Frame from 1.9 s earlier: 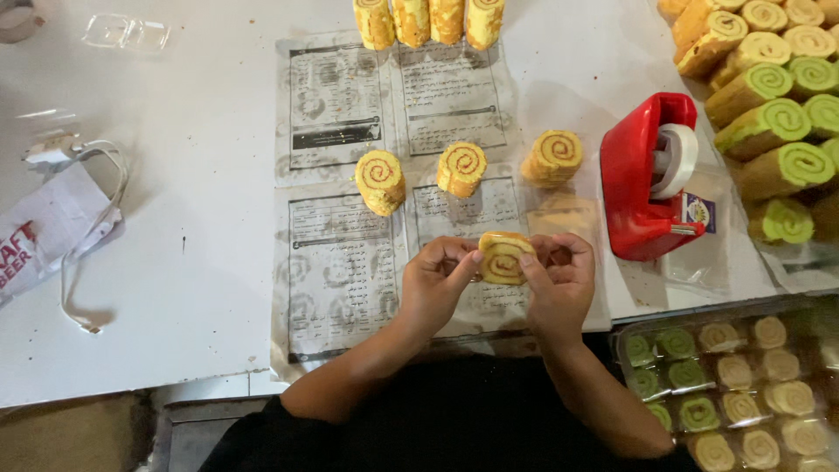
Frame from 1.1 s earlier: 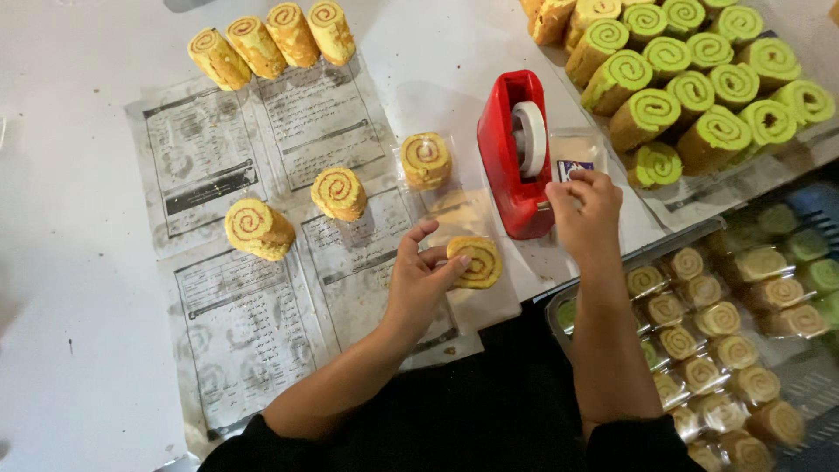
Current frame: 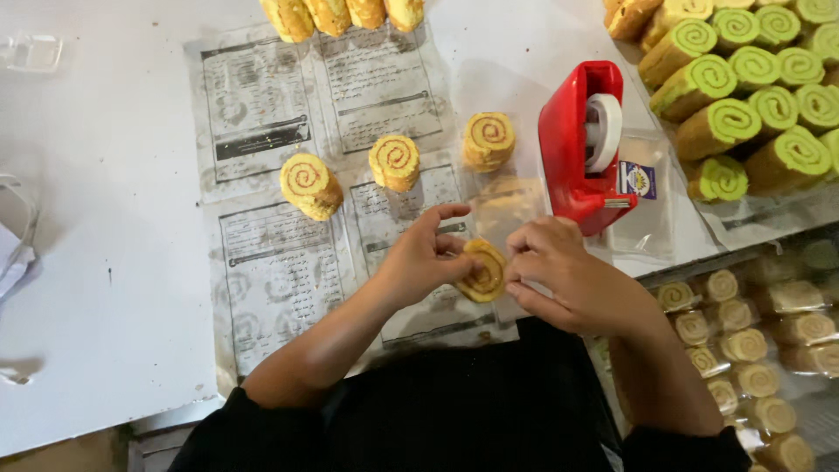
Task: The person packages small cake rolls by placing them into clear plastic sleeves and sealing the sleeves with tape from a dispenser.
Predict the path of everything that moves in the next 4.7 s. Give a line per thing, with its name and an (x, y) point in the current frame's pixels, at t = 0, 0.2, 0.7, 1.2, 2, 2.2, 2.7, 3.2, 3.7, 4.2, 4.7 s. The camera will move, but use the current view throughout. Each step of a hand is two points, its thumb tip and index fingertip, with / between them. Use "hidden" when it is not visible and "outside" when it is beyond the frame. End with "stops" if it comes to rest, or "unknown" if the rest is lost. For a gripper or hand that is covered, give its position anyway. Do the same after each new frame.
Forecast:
yellow cake roll slice in clear plastic: (481, 270) (459, 272) (437, 288) (435, 250) (431, 251) stops
yellow cake roll slice: (395, 156) (395, 156) (395, 156) (395, 156) (395, 156) (395, 156) (395, 156) (391, 147) (368, 236) (406, 271) (403, 271)
clear plastic sleeve: hidden hidden hidden hidden (508, 253) (506, 251) (467, 261) (422, 273) (371, 285) (404, 247) (411, 263)
left hand: (472, 259)/(464, 209) (456, 269)/(445, 211) (433, 291)/(433, 227) (419, 247)/(410, 221) (415, 255)/(408, 235) (414, 256)/(411, 241) (351, 245)/(362, 224) (318, 246)/(336, 221) (340, 244)/(346, 212) (380, 266)/(394, 233) (386, 261)/(393, 237)
right hand: (504, 292)/(521, 287) (468, 266)/(490, 263) (449, 287)/(470, 257) (466, 267)/(461, 240) (497, 240)/(503, 231) (514, 227)/(516, 226) (400, 206)/(392, 184) (382, 165)/(403, 125) (343, 259)/(381, 203) (401, 212)/(390, 201) (425, 285)/(437, 241)

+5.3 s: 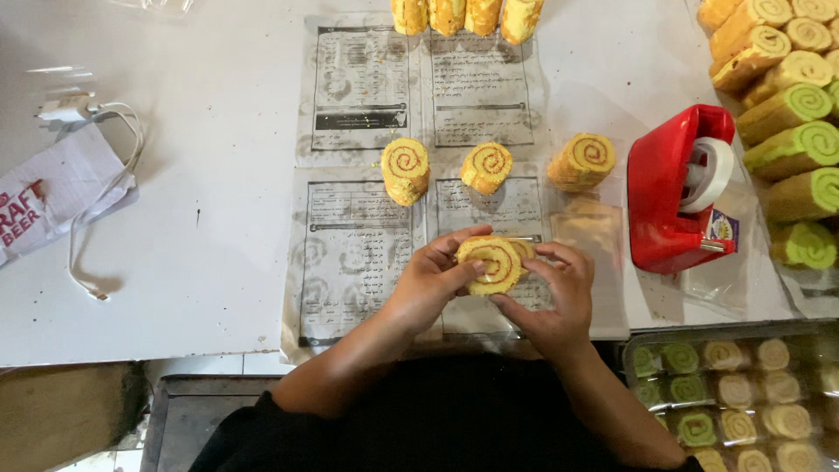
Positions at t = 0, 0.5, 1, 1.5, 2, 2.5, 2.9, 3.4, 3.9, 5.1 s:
yellow cake roll slice: (489, 265) (497, 263) (509, 258) (511, 262) (512, 264) (537, 270) (592, 262) (596, 265) (589, 268) (564, 263)
clear plastic sleeve: (502, 262) (505, 261) (508, 256) (510, 260) (512, 261) (536, 268) (590, 262) (593, 265) (589, 269) (563, 263)
left hand: (483, 265)/(486, 231) (488, 265)/(490, 229) (475, 250)/(468, 227) (489, 251)/(486, 258) (484, 252)/(483, 260) (512, 254)/(508, 264) (598, 294)/(566, 249) (613, 275)/(589, 237) (605, 273)/(576, 229) (572, 278)/(549, 223)
right hand: (492, 289)/(526, 262) (517, 287)/(530, 287) (532, 258)/(542, 261) (533, 256)/(552, 247) (541, 257)/(545, 272) (556, 277)/(583, 247) (614, 270)/(638, 260) (606, 285)/(639, 270) (698, 232)/(700, 236) (586, 274)/(600, 281)

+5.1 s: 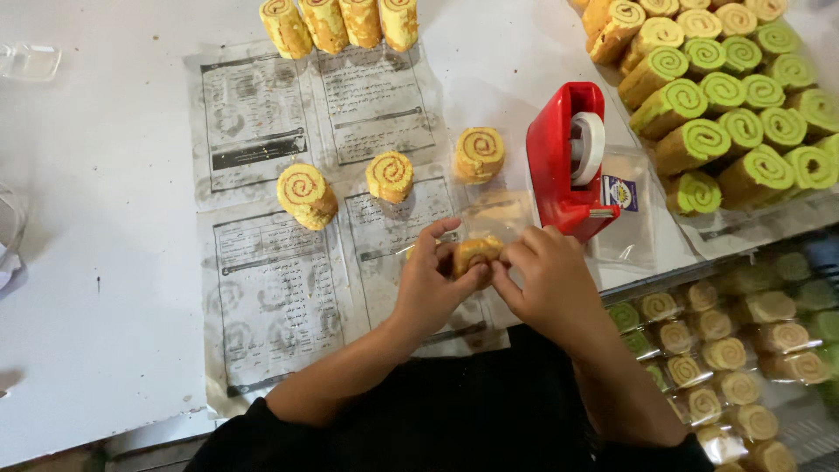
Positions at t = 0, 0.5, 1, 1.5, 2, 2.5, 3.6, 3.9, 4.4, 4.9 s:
yellow cake roll slice: (477, 257) (435, 242) (426, 265) (432, 284) (424, 291) stops
yellow cake roll slice: (389, 172) (389, 172) (389, 172) (389, 172) (385, 174) (388, 161) (402, 282) (407, 280) stops
clear plastic sleeve: (477, 257) (435, 242) (426, 265) (432, 284) (424, 291) stops
clear plastic sleeve: hidden hidden hidden (495, 247) (402, 235) (305, 222) (401, 275) (406, 271) (414, 277) (412, 280)
left hand: (484, 270)/(455, 221) (440, 247)/(421, 210) (429, 266)/(422, 232) (436, 267)/(438, 253) (327, 248)/(337, 224) (304, 247)/(322, 223) (382, 268)/(408, 242) (397, 266)/(405, 233) (395, 265)/(403, 241) (388, 257)/(404, 239)
right hand: (495, 264)/(509, 268) (471, 237)/(469, 242) (491, 260)/(512, 241) (497, 254)/(501, 246) (376, 202)/(389, 149) (380, 173)/(403, 140) (410, 275)/(400, 266) (428, 296)/(406, 262) (412, 307)/(449, 276) (400, 308)/(437, 265)

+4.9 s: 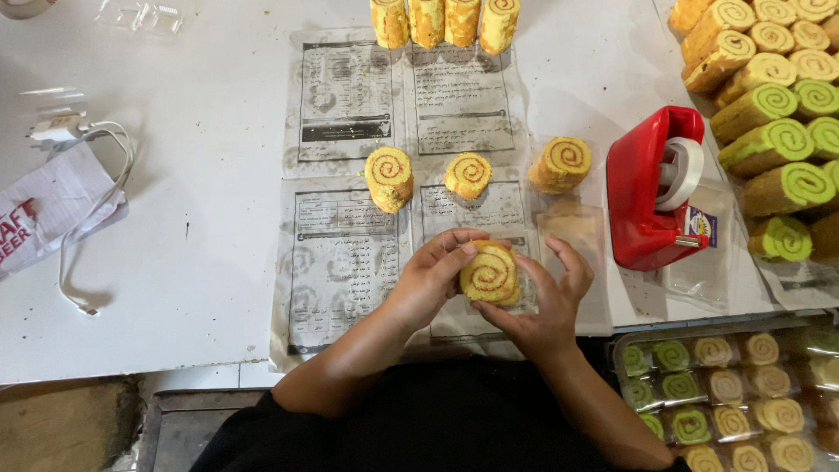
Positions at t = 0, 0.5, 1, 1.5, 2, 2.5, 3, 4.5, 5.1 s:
yellow cake roll slice: (489, 271) (489, 262) (489, 261) (487, 260) (485, 260) (478, 251) (491, 255) (533, 254) (522, 259)
clear plastic sleeve: (493, 271) (497, 262) (503, 260) (501, 260) (498, 260) (482, 255) (493, 270) (525, 256) (522, 259)
left hand: (476, 245)/(489, 231) (483, 246)/(489, 244) (482, 247)/(484, 248) (493, 261)/(488, 242) (490, 265)/(482, 241) (482, 254)/(476, 239) (496, 266)/(488, 245) (505, 277)/(489, 251) (501, 267)/(487, 269)
right hand: (474, 297)/(522, 260) (479, 284)/(519, 251) (479, 284)/(519, 262) (482, 280)/(521, 252) (481, 283)/(519, 258) (512, 302)/(508, 300) (522, 264)/(525, 271) (558, 253)/(562, 237) (550, 261)/(572, 242)

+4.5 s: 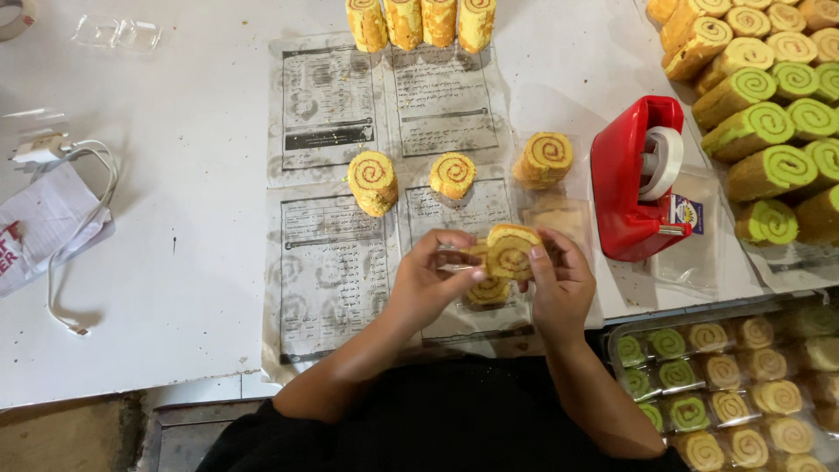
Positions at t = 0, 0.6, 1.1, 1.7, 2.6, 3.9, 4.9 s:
yellow cake roll slice: (514, 250) (503, 256) (501, 257) (503, 262) (540, 251) (571, 249) (513, 243)
clear plastic sleeve: (506, 253) (503, 256) (501, 257) (503, 262) (540, 246) (571, 249) (513, 243)
left hand: (485, 274)/(470, 250) (482, 265)/(469, 268) (481, 263)/(469, 267) (482, 267)/(470, 273) (539, 252)/(528, 244) (584, 245)/(568, 242) (523, 244)/(519, 237)
right hand: (538, 248)/(542, 231) (531, 256)/(553, 237) (536, 252)/(539, 260) (537, 250)/(543, 248) (557, 251)/(553, 247) (628, 277)/(625, 284) (543, 240)/(543, 244)

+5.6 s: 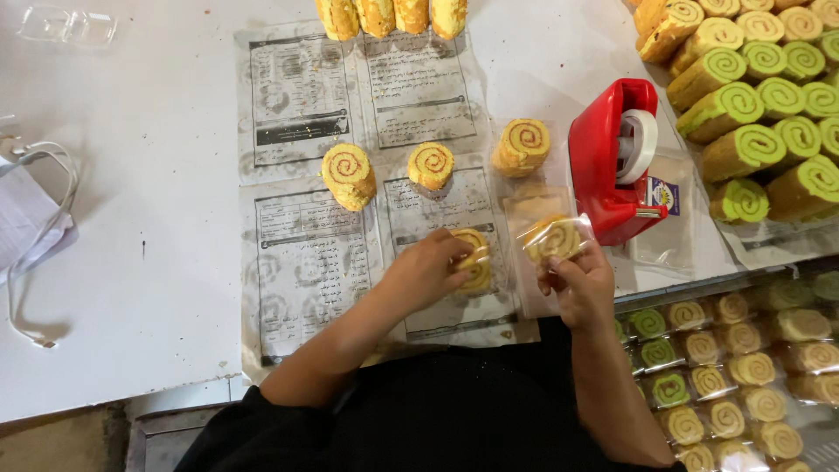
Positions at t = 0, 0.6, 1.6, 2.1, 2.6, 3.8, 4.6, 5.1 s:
yellow cake roll slice: (554, 243) (483, 241) (476, 222) stops
yellow cake roll slice: (430, 163) (430, 163) (430, 163) (430, 163) (430, 163) (404, 220) (434, 246) (436, 250)
clear plastic sleeve: (554, 243) (483, 241) (476, 222) stops
clear plastic sleeve: hidden hidden hidden (539, 253) (439, 235) (367, 201) (421, 238) (414, 267)
left hand: (466, 279)/(469, 256) (474, 235)/(469, 211) (465, 232)/(444, 206) (451, 228)/(442, 213) (431, 221)/(439, 205) (359, 220)/(382, 191) (406, 243)/(418, 213) (415, 245)/(421, 217)
right hand: (549, 260)/(564, 237) (512, 245)/(503, 244) (526, 245)/(550, 229) (532, 238)/(539, 232) (429, 239)/(433, 231) (377, 238)/(408, 191) (444, 197)/(441, 188) (448, 273)/(451, 234)

